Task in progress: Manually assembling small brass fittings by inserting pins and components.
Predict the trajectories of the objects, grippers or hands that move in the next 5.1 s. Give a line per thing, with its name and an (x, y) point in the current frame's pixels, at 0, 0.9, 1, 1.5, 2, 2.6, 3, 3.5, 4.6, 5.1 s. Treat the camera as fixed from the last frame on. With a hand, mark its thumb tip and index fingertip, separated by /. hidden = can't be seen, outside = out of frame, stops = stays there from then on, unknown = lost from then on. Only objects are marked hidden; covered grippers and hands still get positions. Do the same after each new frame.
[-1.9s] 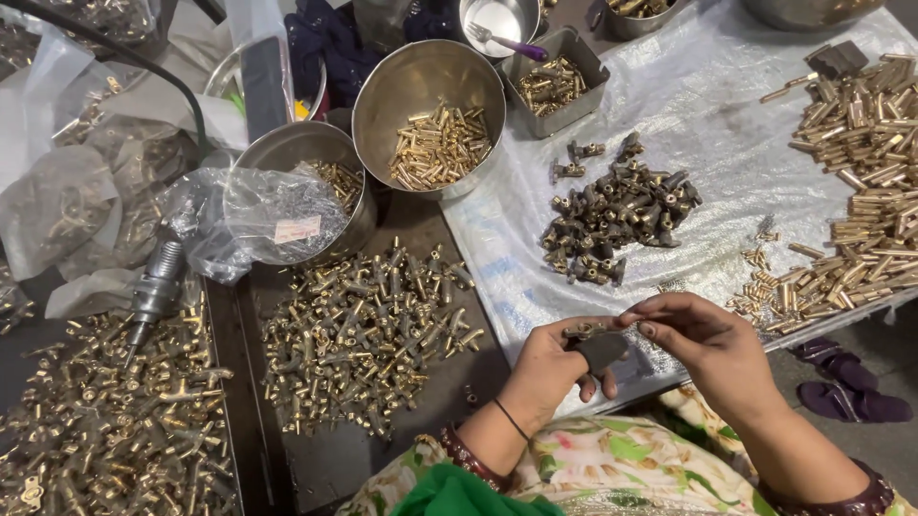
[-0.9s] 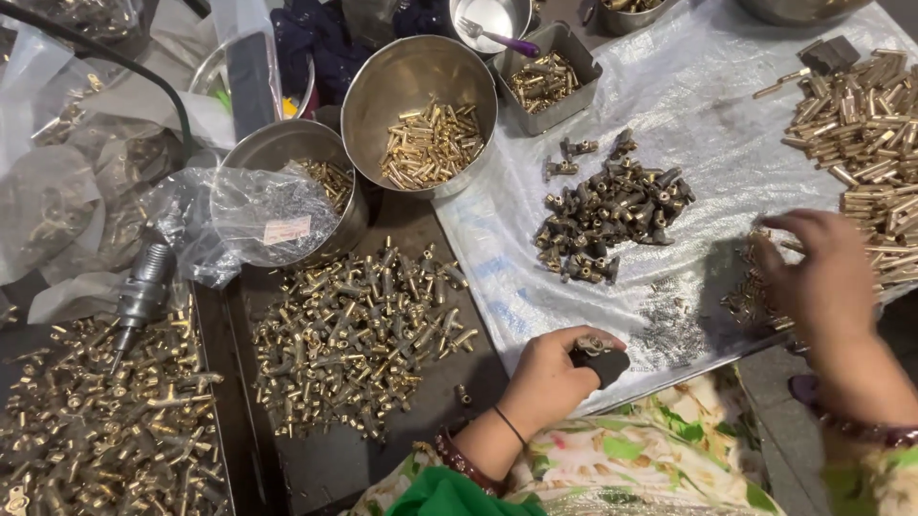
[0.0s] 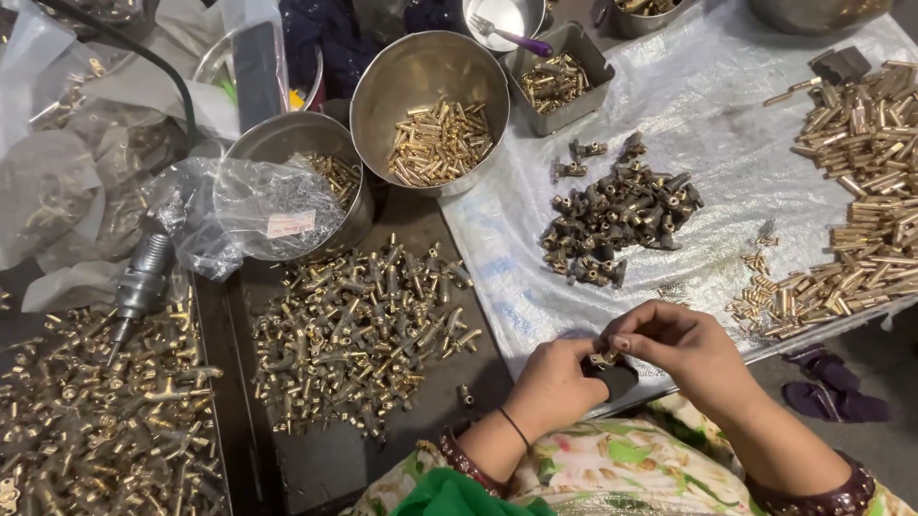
dark brass T-shaped fitting: (601, 360) (578, 359) (574, 357) (563, 344) (571, 351) hidden hidden hidden hidden hidden
dark brass T-shaped fitting: hidden hidden hidden hidden hidden (595, 293) (577, 331) (588, 346) (575, 329) (575, 333)
left hand: (606, 382)/(614, 353) (578, 322)/(597, 367) (572, 316)/(592, 364) (549, 306)/(569, 341) (562, 329)/(584, 353) (577, 348)/(584, 314) (588, 353)/(584, 325) (589, 369)/(600, 346) (593, 345)/(606, 331) (592, 348)/(606, 334)
right hand: (624, 343)/(621, 338) (740, 264)/(754, 256) (725, 265)/(735, 256) (587, 350)/(585, 334) (590, 357)/(592, 338) (619, 296)/(625, 288) (791, 259)/(804, 257) (730, 257)/(741, 243) (791, 303)/(814, 291) (790, 277)/(798, 266)

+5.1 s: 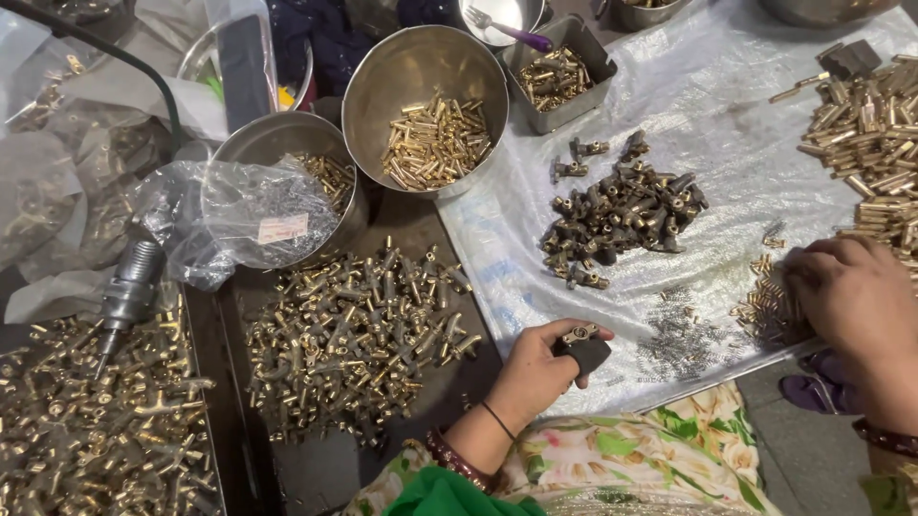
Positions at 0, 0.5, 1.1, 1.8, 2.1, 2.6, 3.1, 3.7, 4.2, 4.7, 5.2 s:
dark brass T-shaped fitting: (578, 335) (592, 340) (595, 371) (573, 360) (565, 353) (566, 352) (569, 358) hidden hidden hidden hidden
dark brass T-shaped fitting: hidden hidden hidden hidden hidden hidden hidden (587, 292) (567, 330) (579, 347) (580, 344)
left hand: (596, 351)/(609, 336) (599, 366)/(615, 342) (595, 360)/(613, 362) (576, 317)/(592, 354) (563, 305)/(585, 350) (560, 307)/(578, 343) (562, 331)/(582, 341) (575, 347)/(593, 332) (600, 342)/(601, 320) (603, 363)/(610, 348) (598, 359)/(605, 351)
right hand: (793, 276)/(801, 265) (628, 333)/(616, 318) (615, 364)/(609, 343) (759, 268)/(767, 259) (714, 274)/(725, 260) (590, 344)/(586, 328) (593, 351)/(588, 337) (609, 294)/(604, 281) (752, 329)/(742, 317) (729, 318)/(744, 303) (708, 295)/(714, 276)

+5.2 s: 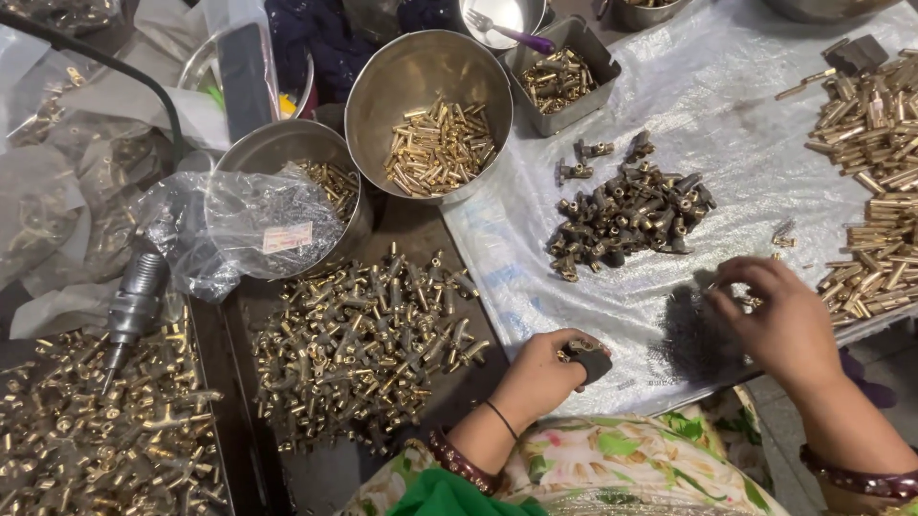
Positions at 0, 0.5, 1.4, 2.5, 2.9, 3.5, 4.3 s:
dark brass T-shaped fitting: (581, 348) (580, 347) (591, 345) (591, 363) (592, 374) (575, 361) (576, 366)
left hand: (599, 362)/(607, 354) (595, 362)/(604, 352) (602, 362)/(619, 342) (591, 386)/(612, 357) (605, 354)/(616, 362) (582, 320)/(601, 360) (580, 328)/(595, 355)
right hand: (709, 297)/(715, 277) (707, 286)/(702, 279) (788, 288)/(803, 281) (627, 345)/(615, 334) (642, 342)/(636, 318) (744, 278)/(757, 267) (601, 363)/(603, 347)

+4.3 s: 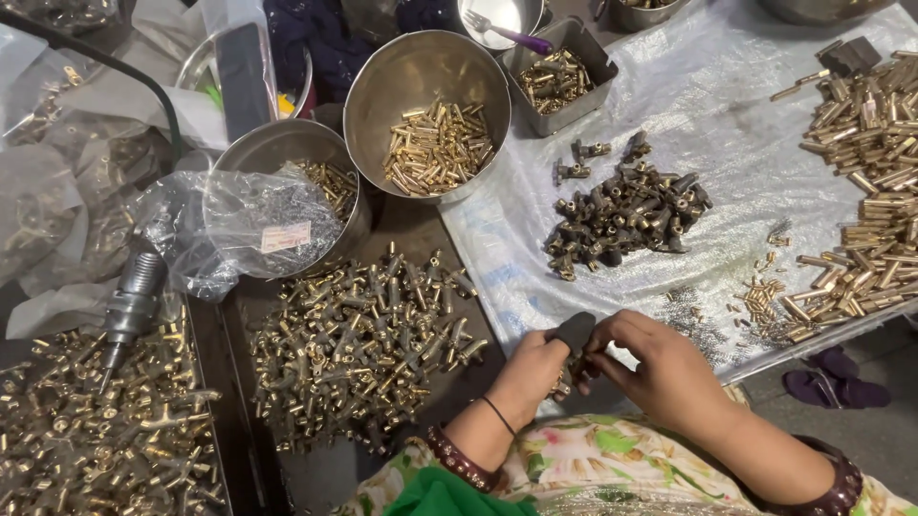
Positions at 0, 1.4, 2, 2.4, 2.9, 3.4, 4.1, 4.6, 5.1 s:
dark brass T-shaped fitting: hidden (575, 312) (597, 326) (582, 322) (606, 326) (605, 347) (587, 350) (568, 337) (575, 335)
left hand: (578, 326)/(593, 353) (570, 318)/(579, 301) (584, 343)/(596, 313) (595, 342)/(580, 318) (599, 360)/(621, 319) (597, 373)/(617, 346) (603, 329)/(609, 349) (569, 301)/(583, 335) (572, 293)/(589, 338)
right hand: (599, 361)/(601, 345) (632, 361)/(628, 337) (631, 325)/(625, 310) (798, 263)/(802, 240) (681, 306)/(671, 292) (636, 330)/(624, 331) (823, 265)/(822, 258) (795, 271)/(813, 274) (655, 316)/(652, 300)

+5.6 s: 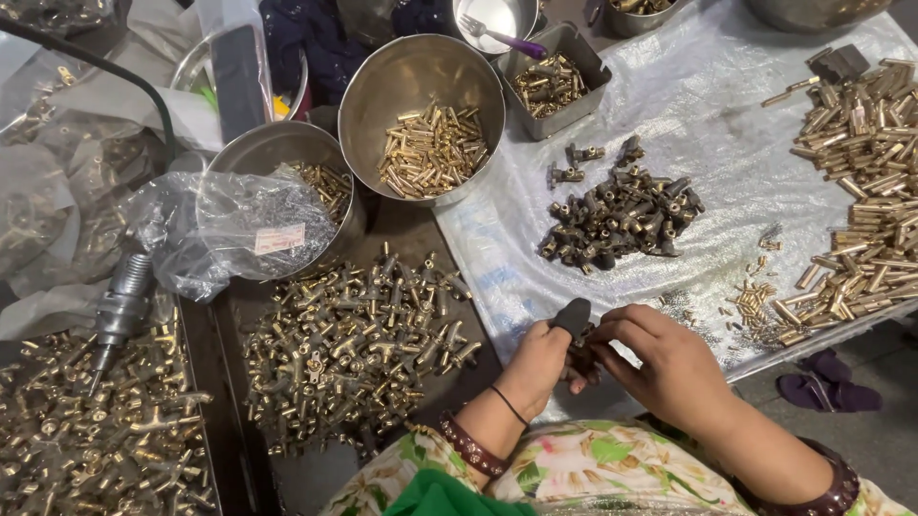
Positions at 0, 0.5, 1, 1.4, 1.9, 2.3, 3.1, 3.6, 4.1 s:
dark brass T-shaped fitting: hidden hidden (610, 287) (595, 304) (575, 329) (574, 332) (565, 337) stops
left hand: (571, 322)/(590, 340) (594, 327)/(584, 359) (579, 345)/(590, 331) (573, 350)/(584, 309) (564, 361)/(587, 337) (569, 360)/(587, 339) (563, 360)/(590, 341) (559, 364)/(589, 330) (565, 358)/(588, 343)
right hand: (599, 353)/(600, 337) (615, 266)/(611, 241) (610, 288)/(617, 264) (603, 315)/(603, 295) (851, 235)/(848, 226) (809, 221)/(817, 227) (702, 321)/(704, 303) (662, 308)/(652, 309) (655, 306)/(645, 301)

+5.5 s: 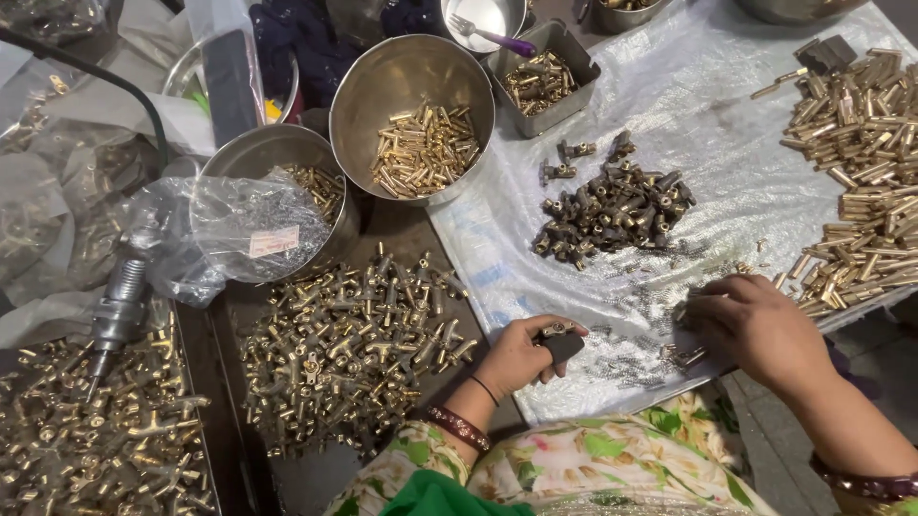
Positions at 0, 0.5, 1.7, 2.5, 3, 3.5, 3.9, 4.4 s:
dark brass T-shaped fitting: (556, 331) (547, 326) (583, 381) (557, 351) (562, 350) (561, 375) hidden hidden
dark brass T-shaped fitting: hidden hidden hidden hidden hidden (661, 239) (577, 323) (572, 340)
left hand: (568, 346)/(584, 332) (564, 339)/(571, 328) (597, 360)/(613, 369) (553, 305)/(576, 352) (555, 316)/(574, 343) (583, 330)/(587, 362) (590, 347)/(584, 315) (571, 367)/(582, 335)
right hand: (698, 331)/(690, 309) (702, 314)/(711, 301) (615, 374)/(608, 327) (656, 278)/(656, 267) (586, 349)/(584, 333) (655, 237)/(668, 225) (637, 282)/(631, 273) (601, 321)/(593, 297)

